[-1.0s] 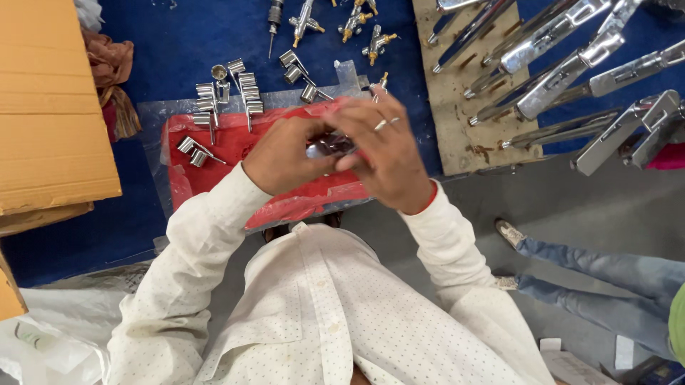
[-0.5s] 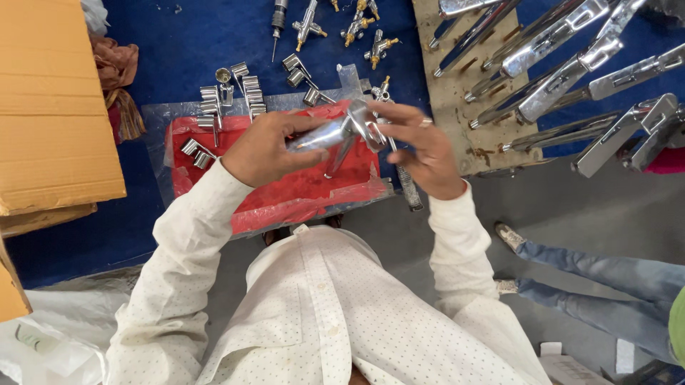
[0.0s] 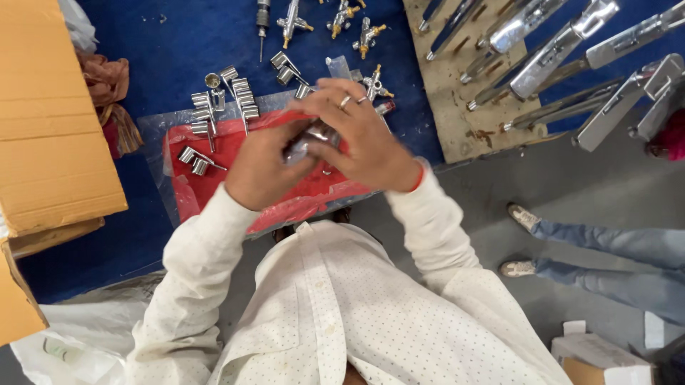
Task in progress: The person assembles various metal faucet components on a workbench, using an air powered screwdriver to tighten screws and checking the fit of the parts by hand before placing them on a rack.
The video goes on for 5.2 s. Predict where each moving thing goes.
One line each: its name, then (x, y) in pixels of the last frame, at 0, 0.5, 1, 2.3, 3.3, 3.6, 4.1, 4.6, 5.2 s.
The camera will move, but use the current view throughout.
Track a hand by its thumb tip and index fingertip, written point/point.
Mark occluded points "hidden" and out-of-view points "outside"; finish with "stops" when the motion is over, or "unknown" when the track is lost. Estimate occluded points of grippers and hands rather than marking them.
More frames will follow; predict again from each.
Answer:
long chrome faucet body with lever: (316, 141) (314, 130) (297, 126) (296, 158) (290, 97) (288, 99) (283, 98) (340, 179) (293, 151)
small metal hammer: (384, 108) (385, 132) (388, 146) (388, 124) stops
left hand: (315, 158)/(315, 126) (301, 167)/(295, 105) (299, 127)/(288, 95) (286, 172)/(283, 136) (311, 194)/(323, 151) (315, 197)/(318, 149) (309, 197)/(318, 149) (319, 247)/(330, 202) (262, 181)/(255, 156)
right hand: (324, 135)/(309, 95) (376, 142)/(384, 127) (378, 165)/(384, 168) (328, 181)/(330, 151) (348, 176)/(365, 161) (344, 194)/(355, 166) (336, 199)/(352, 170) (347, 171)/(365, 138) (308, 141)/(301, 140)

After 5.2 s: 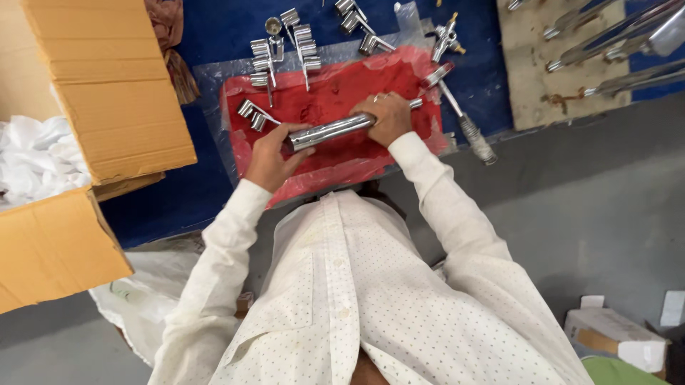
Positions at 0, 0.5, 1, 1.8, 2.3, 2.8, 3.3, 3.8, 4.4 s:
long chrome faucet body with lever: (348, 125) (351, 125) (361, 119) (341, 116) (320, 134) (317, 135) (337, 124) (359, 120) (384, 128)
air powered screwdriver: hidden hidden outside (456, 34) (400, 89) (397, 99) (435, 51) outside outside
left hand: (314, 155)/(309, 127) (321, 148)/(308, 125) (321, 145)/(313, 122) (322, 136)/(312, 113) (325, 141)/(315, 121) (320, 142)/(315, 121) (327, 138)/(313, 120) (328, 149)/(307, 124) (321, 160)/(317, 138)
right hand: (363, 114)/(355, 113) (358, 110)/(360, 110) outside (425, 38)/(406, 61) (351, 87)/(360, 108) (348, 94)/(356, 112) (388, 65)/(389, 80) outside (338, 152)/(337, 129)

